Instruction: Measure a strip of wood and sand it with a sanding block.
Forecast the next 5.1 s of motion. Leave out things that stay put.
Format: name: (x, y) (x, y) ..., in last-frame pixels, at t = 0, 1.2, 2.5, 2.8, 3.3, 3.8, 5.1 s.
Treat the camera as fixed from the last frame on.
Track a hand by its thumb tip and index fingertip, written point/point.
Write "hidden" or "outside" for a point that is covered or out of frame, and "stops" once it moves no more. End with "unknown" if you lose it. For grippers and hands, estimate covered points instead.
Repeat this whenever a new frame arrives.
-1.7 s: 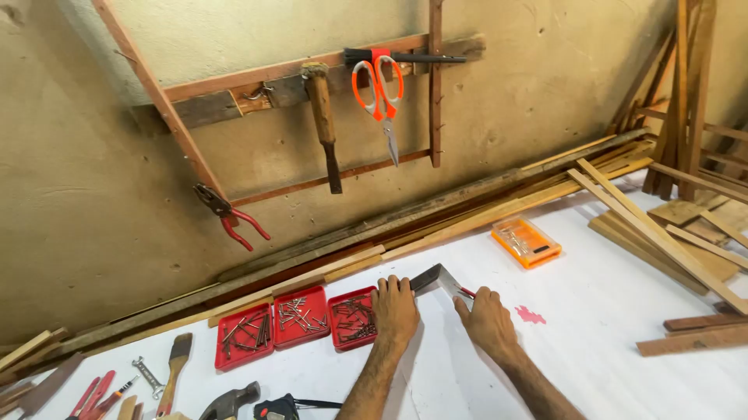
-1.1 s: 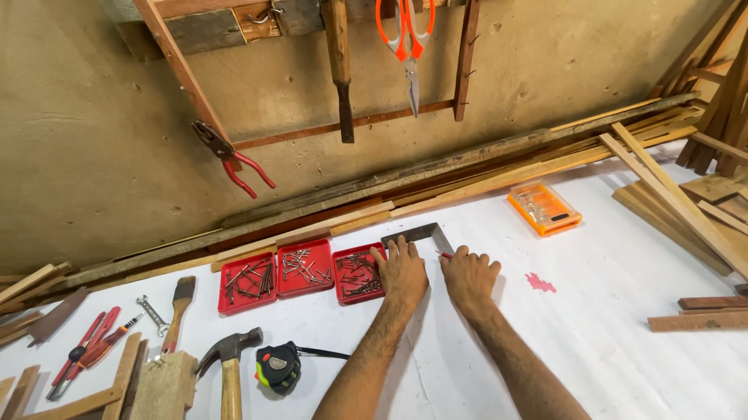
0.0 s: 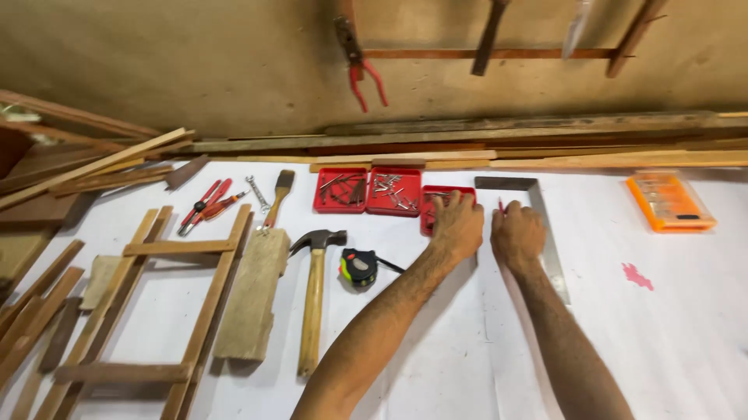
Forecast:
red pencil: (500, 208) (506, 223) stops
left hand: (472, 229)/(474, 215) (332, 342)/(328, 322) (523, 178)/(519, 146) (526, 157)/(521, 120) (549, 158)/(543, 125) (713, 154)/(711, 123) outside
right hand: (495, 211)/(508, 215) (371, 323)/(385, 309) (546, 174)/(552, 133) (548, 150)/(554, 112) (575, 161)/(584, 120) (732, 163)/(743, 118) outside

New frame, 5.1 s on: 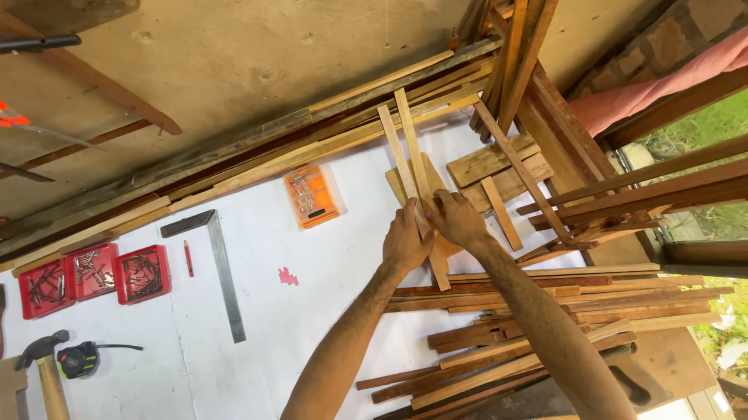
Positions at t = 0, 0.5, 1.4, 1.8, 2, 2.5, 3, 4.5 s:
long pale wood strip: (413, 198) (432, 192) (438, 202) (442, 205) (440, 205) (439, 209) (424, 194) (424, 194)
long yellowish wood strip: (420, 173) (443, 190) (462, 178) (462, 178) (459, 187) (459, 196) (445, 185) (445, 185)
short light wood piece: (501, 213) (501, 213) (499, 210) (496, 220) (491, 228) (485, 225) stops
left hand: (435, 234)/(412, 198) (450, 228)/(432, 191) (466, 232)/(456, 207) (467, 236)/(458, 215) (469, 237)/(461, 218) (486, 284)/(484, 272) (498, 306)/(497, 276) (486, 308)/(487, 292)
right hand: (429, 214)/(438, 197) (453, 208)/(459, 199) (498, 215)/(510, 198) (496, 219)/(507, 207) (491, 221)/(497, 213) (501, 244)/(503, 227) (507, 306)/(514, 272) (501, 301)/(503, 289)

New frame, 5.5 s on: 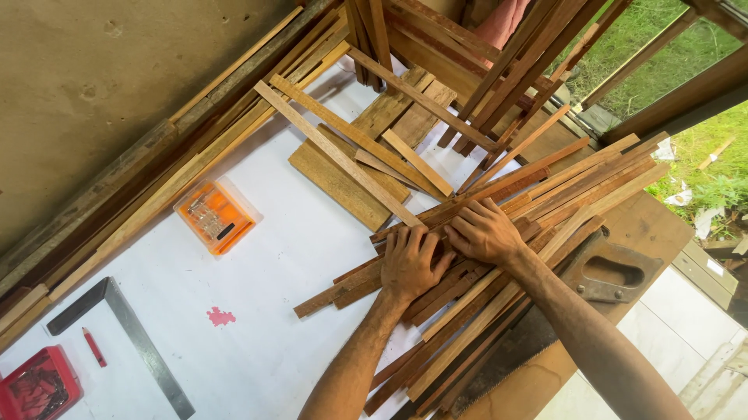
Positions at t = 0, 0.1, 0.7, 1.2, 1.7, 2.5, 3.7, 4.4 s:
flat tan wood strip: hidden hidden hidden hidden hidden (207, 313) (214, 334) (210, 333)
left hand: (451, 253)/(434, 238) (454, 254)/(435, 238) (441, 247)/(430, 233) (438, 240)/(429, 234) (425, 245)/(421, 232) (225, 324)/(196, 321) (243, 336)/(221, 327) (426, 287)/(418, 270)
right hand: (448, 229)/(457, 227) (448, 229)/(457, 225) (451, 234)/(456, 220) (453, 232)/(450, 217) (443, 244)/(444, 220) (286, 336)/(291, 321) (256, 348)/(243, 327) (444, 262)/(449, 257)

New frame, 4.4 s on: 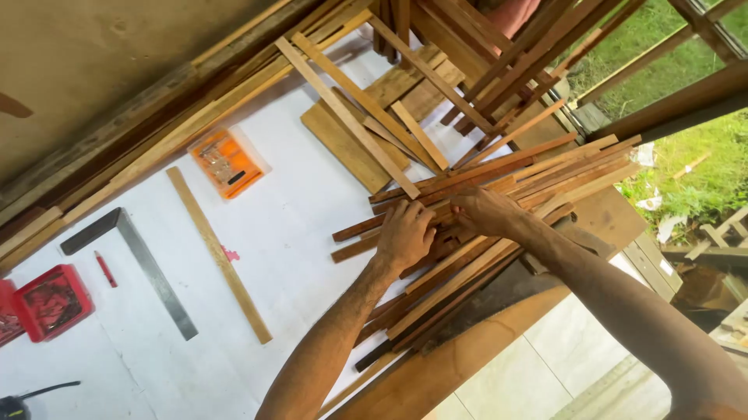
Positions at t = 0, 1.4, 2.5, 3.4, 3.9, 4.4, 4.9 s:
flat tan wood strip: hidden (448, 229) (445, 212) (442, 198) (428, 192) (291, 193) (238, 255)
left hand: (434, 231)/(430, 215) (461, 227)/(449, 222) (455, 226)/(456, 200) (448, 202)/(440, 178) (439, 193)/(434, 181) (298, 214)/(283, 196) (232, 250)/(203, 239)
right hand: (453, 211)/(457, 208) (488, 216)/(495, 204) (495, 206)/(492, 178) (514, 160)/(510, 155) (494, 176)/(494, 156) (342, 224)/(345, 211) (245, 284)/(250, 271)

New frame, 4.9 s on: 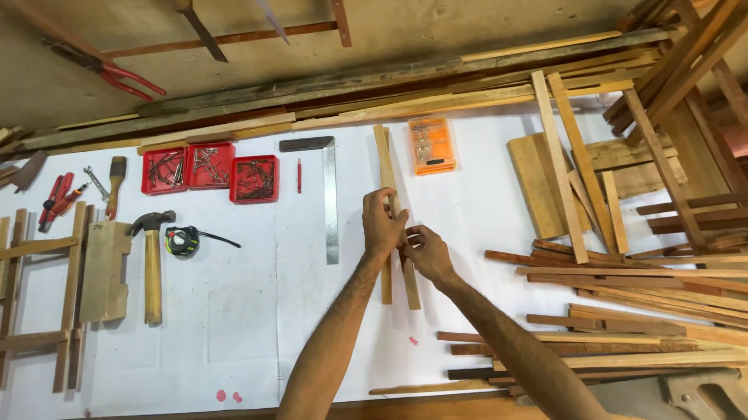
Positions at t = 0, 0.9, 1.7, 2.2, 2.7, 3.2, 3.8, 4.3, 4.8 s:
flat tan wood strip: (400, 218) (403, 206) (402, 199) stops
thin reddish wood strip: (690, 269) (690, 269) (690, 269) (690, 269) (690, 269) (690, 269) (690, 269) (690, 269) (737, 263)
left hand: (407, 213)/(392, 191) (386, 212)/(381, 194) (419, 215)/(416, 199) (547, 274)/(550, 262) (601, 306)/(623, 287) (598, 300)/(622, 280) (622, 301)/(625, 284) (644, 278)/(652, 264) (668, 274)/(667, 260)
right hand: (400, 245)/(405, 237) (399, 236)/(408, 229) (425, 238)/(426, 225) (588, 285)/(586, 272) (642, 328)/(639, 293) (652, 308)/(646, 301) (696, 298)/(691, 276) (684, 297)/(689, 275) (698, 278)/(705, 268)

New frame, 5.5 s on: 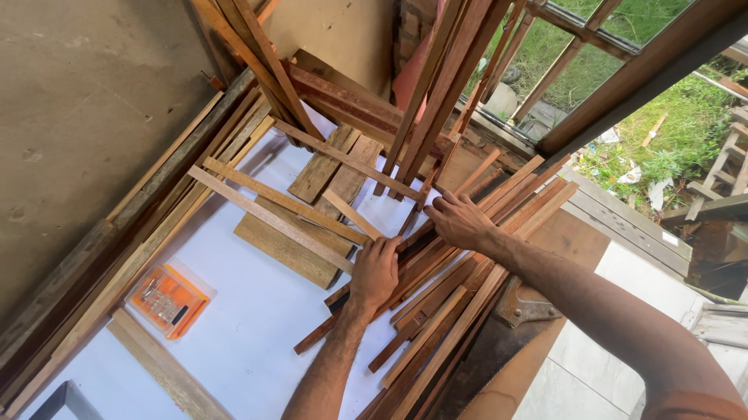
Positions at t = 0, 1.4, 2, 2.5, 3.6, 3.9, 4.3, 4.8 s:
dark brown wood strip: (421, 87) (421, 87) (421, 87) (421, 87) (419, 76) (420, 79) (372, 103) (231, 188)
left hand: (396, 255)/(398, 238) (398, 270)/(392, 258) (392, 262)/(392, 251) (403, 249)/(401, 238) (402, 138)/(401, 105) (402, 141)/(390, 107) (391, 159)/(382, 152) (258, 224)/(267, 222)
right hand: (435, 222)/(429, 209) (437, 237)/(428, 223) (437, 249)/(431, 228) (436, 210)/(438, 200) (427, 128)/(428, 123) (418, 137)/(423, 138) (370, 137)/(380, 131) (244, 202)/(249, 191)

